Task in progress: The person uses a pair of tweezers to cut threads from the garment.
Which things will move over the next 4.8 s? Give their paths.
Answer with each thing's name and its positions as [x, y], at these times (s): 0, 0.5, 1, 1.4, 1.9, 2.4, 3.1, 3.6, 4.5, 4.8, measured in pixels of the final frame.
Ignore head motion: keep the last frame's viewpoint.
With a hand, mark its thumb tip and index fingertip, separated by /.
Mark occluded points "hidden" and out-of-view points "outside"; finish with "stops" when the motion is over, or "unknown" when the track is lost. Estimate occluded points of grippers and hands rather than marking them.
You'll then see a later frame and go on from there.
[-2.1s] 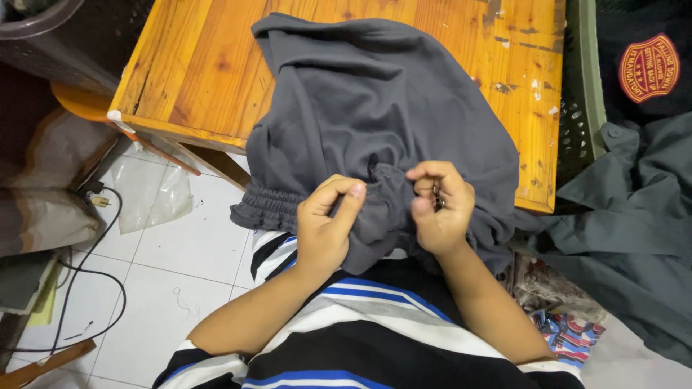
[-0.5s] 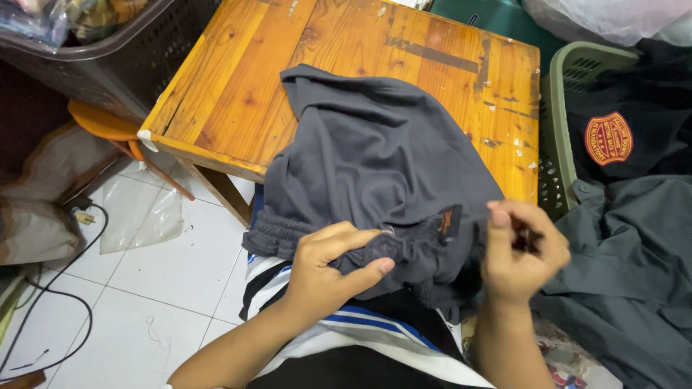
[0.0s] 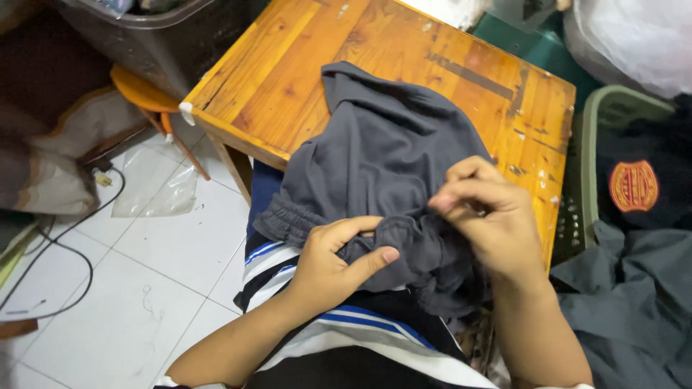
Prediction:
dark gray pants with elastic waistband: [384, 189] [380, 194] [373, 198] [372, 195] [376, 189] [376, 190] [374, 192] [380, 194] stops
small black thread snips (tweezers): [476, 207] [422, 235] [442, 258] [444, 230] [437, 187] [438, 190] [463, 189] [494, 160] [464, 173] [463, 178]
left hand: [394, 251]/[389, 228] [384, 249]/[378, 227] [360, 255]/[362, 258] [366, 265]/[366, 251] [342, 233]/[360, 239] [363, 245]/[370, 229] [366, 245]/[368, 230] [341, 228]/[351, 228] [368, 248]/[372, 243] [374, 254]/[373, 244]
right hand: [438, 201]/[437, 204] [382, 257]/[375, 216] [435, 237]/[415, 234] [411, 225]/[412, 226] [408, 177]/[405, 182] [410, 186]/[408, 189] [430, 183]/[431, 186] [460, 157]/[465, 155] [430, 175]/[427, 180] [440, 217]/[427, 189]

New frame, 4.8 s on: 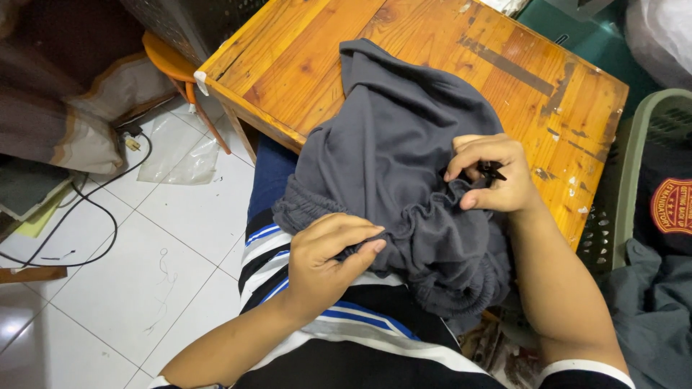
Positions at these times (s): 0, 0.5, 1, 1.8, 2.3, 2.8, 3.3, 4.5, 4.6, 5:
dark gray pants with elastic waistband: [400, 179] [399, 179] [409, 179] [410, 175] [410, 174] [407, 173] stops
small black thread snips (tweezers): [489, 171] [501, 181] [442, 228] [430, 213] [424, 214] [425, 210] [420, 210] [425, 228] [434, 214] hidden
left hand: [383, 241]/[383, 230] [371, 225]/[378, 223] [373, 221]/[383, 220] [383, 233]/[384, 230] [367, 225]/[373, 226] [395, 249]/[387, 228] [379, 235]/[390, 241] [381, 231]/[374, 217] [383, 233]/[378, 218] [392, 247]/[390, 234]
right hand: [458, 210]/[448, 180] [450, 160]/[455, 156] [403, 233]/[401, 241] [394, 216]/[401, 236] [392, 238]/[391, 224] [392, 210]/[393, 225] [394, 234]/[390, 220] [392, 216]/[388, 210] [408, 256]/[402, 199] [392, 198]/[414, 221]

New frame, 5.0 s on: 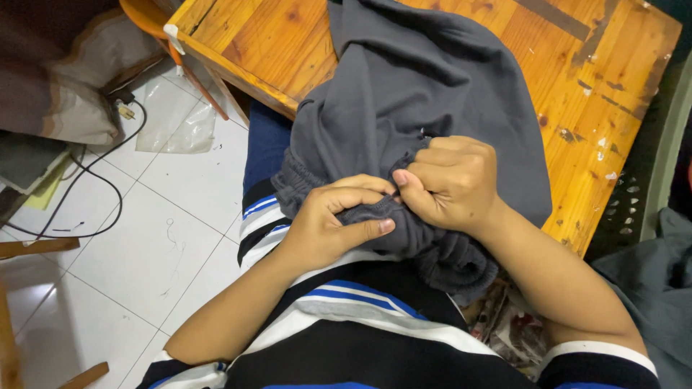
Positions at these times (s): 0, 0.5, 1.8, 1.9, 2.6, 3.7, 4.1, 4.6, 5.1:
small black thread snips (tweezers): hidden hidden hidden hidden [427, 201] [425, 186] hidden hidden hidden
left hand: [397, 226]/[395, 212] [397, 227]/[396, 209] [399, 222]/[397, 208] [398, 223]/[396, 209] [401, 223]/[390, 205] [379, 191]/[386, 187] [365, 193]/[371, 194] [363, 200]/[372, 208] [364, 198]/[371, 209]
right hand: [397, 171]/[423, 196] [393, 168]/[422, 192] [400, 161]/[425, 193] [397, 166]/[424, 196] [376, 228]/[387, 195] [394, 224]/[394, 180] [405, 171]/[402, 181] [398, 190]/[410, 190] [393, 186]/[410, 189]

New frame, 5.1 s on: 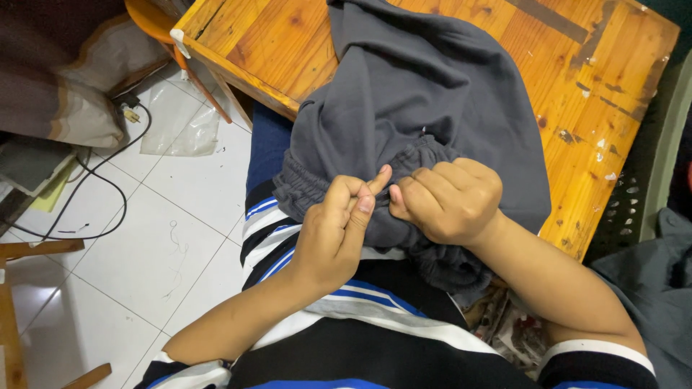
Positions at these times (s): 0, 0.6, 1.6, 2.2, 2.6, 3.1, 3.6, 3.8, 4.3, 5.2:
dark gray pants with elastic waistband: [415, 135] [420, 136] [416, 149] [423, 151] stops
small black thread snips (tweezers): hidden hidden [478, 173] [613, 106] [544, 89] [521, 133] [527, 143] [535, 139] [485, 112] [486, 111]
left hand: [364, 198]/[372, 209] [369, 198]/[374, 208] [329, 183]/[324, 150] [315, 188]/[325, 202] [389, 189]/[377, 151] [375, 193]/[365, 175] [331, 163]/[341, 184] [325, 166]/[335, 190] [366, 186]/[340, 152] [307, 134]/[330, 130]
right hand: [393, 186]/[410, 189] [397, 185]/[414, 194] [417, 201]/[468, 194] [557, 108]/[583, 122] [507, 91]/[529, 102] [451, 166]/[512, 145] [458, 189]/[521, 162] [467, 183]/[531, 157] [448, 109]/[484, 127] [449, 93]/[482, 116]

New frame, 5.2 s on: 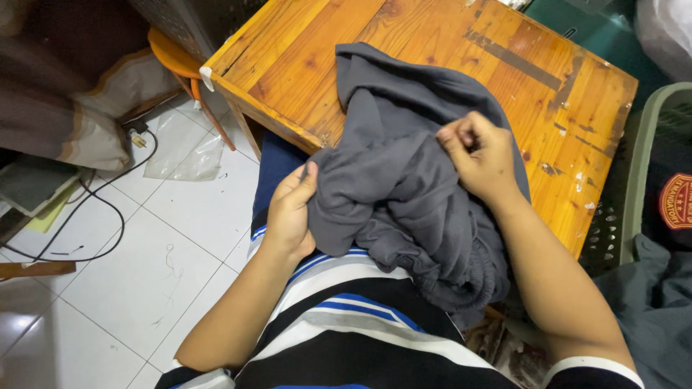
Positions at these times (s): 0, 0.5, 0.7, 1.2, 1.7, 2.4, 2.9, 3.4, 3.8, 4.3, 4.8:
dark gray pants with elastic waistband: [416, 175] [397, 167] [405, 170] [403, 169] [411, 169] stops
small black thread snips (tweezers): [471, 144] [462, 158] [469, 153] [462, 150] [461, 152] [405, 196] [402, 189] [400, 192] [446, 176] [462, 175] [463, 175]
left hand: [314, 158]/[334, 156] [236, 83]/[238, 86] [267, 104]/[257, 90] [420, 192]/[416, 179] [372, 167]/[371, 175] [383, 182]/[383, 191] [385, 184]/[384, 191] [384, 186]/[383, 192] [378, 183]/[375, 191] [380, 184]/[374, 186] [361, 177]/[364, 187]
right hand: [439, 127]/[468, 148] [412, 179]/[461, 170] [420, 187]/[463, 166] [429, 195]/[456, 160] [417, 193]/[457, 164] [403, 204]/[411, 188] [407, 191]/[409, 180] [409, 193]/[409, 187] [401, 184]/[431, 172] [413, 178]/[454, 186] [415, 175]/[455, 188]

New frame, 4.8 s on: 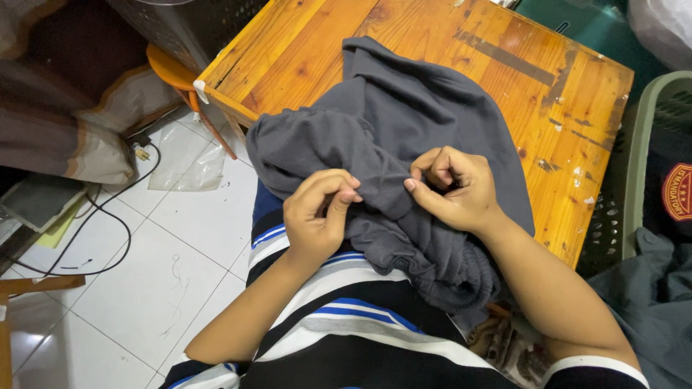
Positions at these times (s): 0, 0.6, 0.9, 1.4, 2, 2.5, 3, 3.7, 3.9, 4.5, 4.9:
small black thread snips (tweezers): [454, 176] [454, 177] [452, 179] [459, 174] [437, 216] [440, 176] [464, 171] [452, 213] [459, 229] [430, 315] [426, 224]
left hand: [350, 183]/[354, 193] [273, 181]/[309, 241] [385, 196]/[356, 177] [350, 163]/[342, 204] [344, 176]/[347, 184] [354, 185]/[362, 193] [363, 182]/[341, 189] [345, 187]/[343, 134] [356, 192]/[366, 193] [338, 223]/[350, 198] [371, 273]/[370, 273]
right hand: [406, 178]/[446, 189] [411, 170]/[448, 188] [409, 177]/[446, 195] [429, 162]/[446, 185] [397, 200]/[430, 217] [402, 173]/[440, 180] [422, 155]/[459, 177] [396, 218]/[444, 224] [399, 265]/[450, 244] [412, 272]/[422, 280] [383, 231]/[426, 222]

